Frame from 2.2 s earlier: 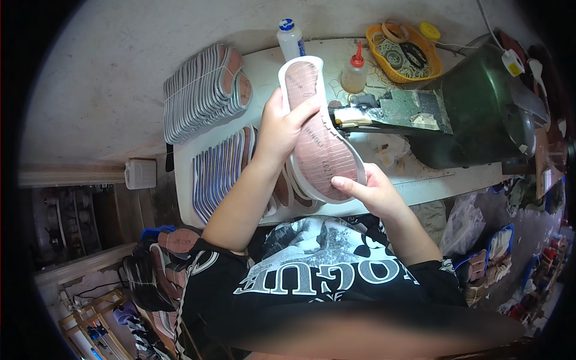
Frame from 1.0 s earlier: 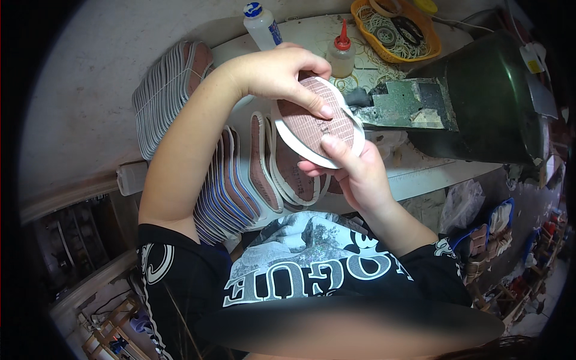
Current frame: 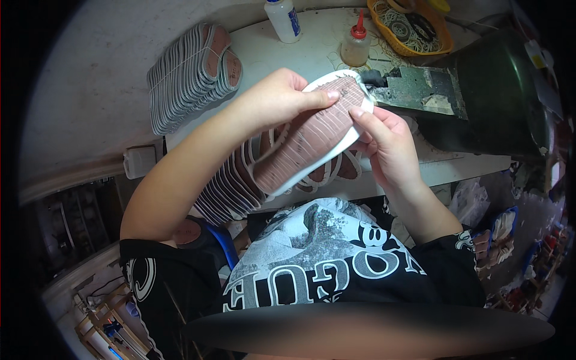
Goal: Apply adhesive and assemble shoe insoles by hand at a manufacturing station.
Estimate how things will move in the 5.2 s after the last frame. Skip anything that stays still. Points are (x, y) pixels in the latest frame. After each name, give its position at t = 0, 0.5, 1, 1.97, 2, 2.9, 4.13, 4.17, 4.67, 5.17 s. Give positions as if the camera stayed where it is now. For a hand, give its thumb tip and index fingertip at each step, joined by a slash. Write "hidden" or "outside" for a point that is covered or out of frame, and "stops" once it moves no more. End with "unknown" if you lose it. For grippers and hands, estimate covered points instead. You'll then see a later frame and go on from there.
pink insole with white edging: (311, 137) (350, 138) (347, 116) (333, 73) (333, 71) (287, 124) (303, 133) (303, 142) (294, 151) (294, 151)
pink insole with white edging: (248, 173) (248, 173) (248, 173) (248, 173) (248, 173) (248, 173) (248, 173) (248, 173) (252, 157) (252, 175)
left hand: (334, 98)/(315, 113) (346, 113)/(327, 131) (333, 84)/(314, 107) (336, 89)/(323, 67) (336, 89)/(323, 68) (330, 96)/(310, 106) (252, 109)/(255, 122) (246, 119)/(247, 128) (251, 163)/(247, 157) (245, 159)/(239, 150)
right hand: (360, 108)/(342, 110) (365, 120)/(355, 122) (351, 184)/(341, 185) (351, 114)/(334, 115) (352, 113)/(334, 114) (363, 91)/(338, 100) (326, 159)/(328, 161) (320, 158)/(327, 160) (264, 176)/(264, 174) (275, 177)/(276, 172)

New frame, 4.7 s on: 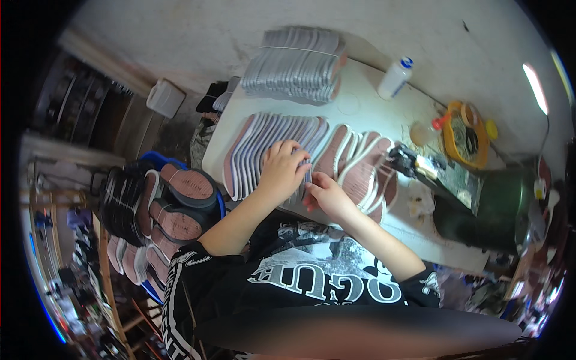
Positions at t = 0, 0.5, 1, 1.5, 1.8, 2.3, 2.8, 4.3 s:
pink insole with white edging: (311, 162) (318, 175) (366, 181) (381, 164) (400, 161) (407, 161) (409, 155) (402, 185)
left hand: (305, 166)/(304, 159) (307, 160)/(305, 149) (383, 162)/(384, 146) (402, 166)/(392, 127) (415, 130)/(409, 113) (420, 128)/(407, 116) (412, 152)/(425, 137) (413, 165)/(384, 170)
right hand: (307, 183)/(303, 182) (341, 187)/(340, 183) (363, 207)/(345, 190) (379, 197)/(369, 195) (393, 207)/(379, 201) (404, 200)/(389, 194) (415, 176)/(401, 169) (411, 185)/(400, 177)

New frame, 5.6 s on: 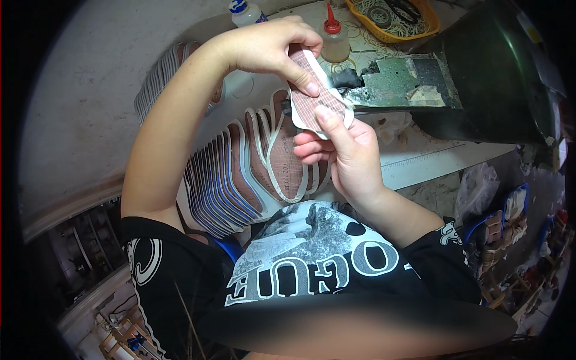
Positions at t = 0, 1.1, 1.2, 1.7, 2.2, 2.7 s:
pink insole with white edging: (308, 88) (270, 126) (269, 137) (343, 151) (326, 110) (266, 149)
left hand: (310, 93)/(305, 60) (306, 102)/(279, 100) (306, 107)/(280, 113) (327, 102)/(303, 143) (306, 62)/(292, 98) (258, 129)/(279, 115)
right hand: (324, 112)/(304, 120) (341, 107)/(319, 118) (340, 107)/(318, 117) (349, 138)/(332, 142) (353, 120)/(336, 127) (297, 152)/(305, 144)

